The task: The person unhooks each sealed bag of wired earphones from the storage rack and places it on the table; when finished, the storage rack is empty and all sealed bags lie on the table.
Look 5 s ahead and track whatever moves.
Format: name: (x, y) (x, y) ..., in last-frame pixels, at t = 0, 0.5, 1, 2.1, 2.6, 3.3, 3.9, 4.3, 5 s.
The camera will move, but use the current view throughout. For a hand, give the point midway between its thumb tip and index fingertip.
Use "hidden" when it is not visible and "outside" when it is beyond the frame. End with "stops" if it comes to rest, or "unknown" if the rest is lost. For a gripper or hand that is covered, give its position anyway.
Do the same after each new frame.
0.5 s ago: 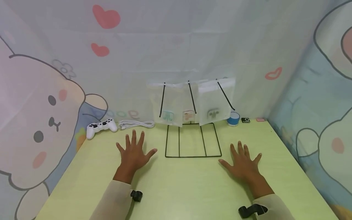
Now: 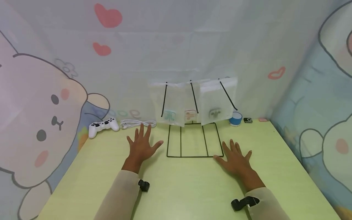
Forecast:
sealed bag with teal earphones: (168, 105) (168, 105) (168, 105) (171, 104) (169, 107) (167, 108) (166, 109) (163, 111) (159, 112)
left hand: (156, 131) (157, 126) (158, 119) (161, 108) (163, 111) (164, 113) (163, 112) (161, 112) (155, 111)

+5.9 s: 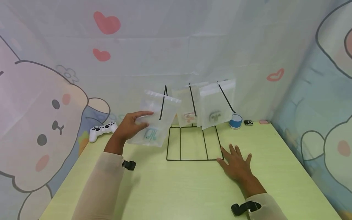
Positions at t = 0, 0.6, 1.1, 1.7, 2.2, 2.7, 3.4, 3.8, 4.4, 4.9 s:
sealed bag with teal earphones: (155, 119) (153, 124) (152, 128) (152, 132) (152, 136) (152, 138) (151, 141) stops
left hand: (152, 118) (150, 123) (150, 128) (149, 133) (148, 137) (147, 140) (146, 143) (145, 142) (147, 139) (146, 136)

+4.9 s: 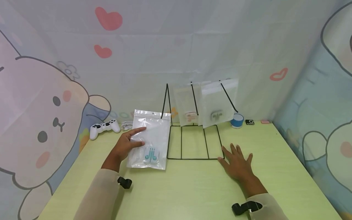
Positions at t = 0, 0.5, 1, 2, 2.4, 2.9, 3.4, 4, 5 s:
sealed bag with teal earphones: (150, 139) (149, 140) (148, 143) (147, 148) stops
left hand: (147, 135) (146, 134) (146, 138) (145, 143) (145, 143) (145, 143) (146, 140) (151, 137) (168, 124)

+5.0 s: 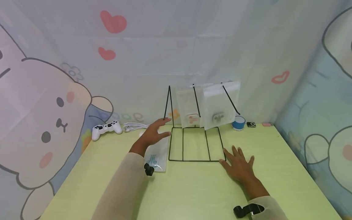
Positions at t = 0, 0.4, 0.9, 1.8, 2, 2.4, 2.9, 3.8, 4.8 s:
sealed bag with pink earphones: (193, 106) (193, 106) (193, 106) (193, 107) (193, 108) (191, 109) (188, 111) (184, 114) (182, 120)
left hand: (170, 125) (175, 119) (184, 118) (186, 117) (187, 116) (187, 116) (184, 116) (180, 116) (178, 120)

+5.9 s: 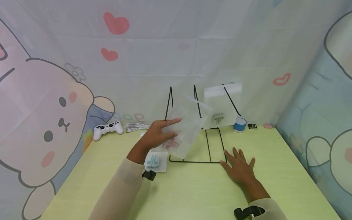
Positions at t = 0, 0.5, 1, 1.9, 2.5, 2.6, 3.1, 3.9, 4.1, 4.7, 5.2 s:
sealed bag with pink earphones: (184, 127) (185, 130) (189, 135) (191, 139) (191, 144) (188, 144) (181, 146) (166, 146) (160, 146) (142, 144) (130, 144)
left hand: (178, 126) (177, 130) (179, 136) (182, 140) (181, 144) (181, 143) (175, 142) (161, 140) (156, 140) (140, 139) (129, 140)

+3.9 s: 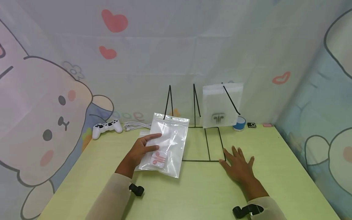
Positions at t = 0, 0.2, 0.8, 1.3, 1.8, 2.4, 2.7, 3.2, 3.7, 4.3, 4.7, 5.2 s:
sealed bag with pink earphones: (166, 145) (159, 144) (141, 142) (129, 143) (120, 146) (114, 149) (115, 149) (117, 150) stops
left hand: (161, 139) (155, 139) (139, 138) (129, 139) (120, 141) (115, 144) (116, 143) (115, 144) (113, 143) (113, 143) (119, 138) (139, 136)

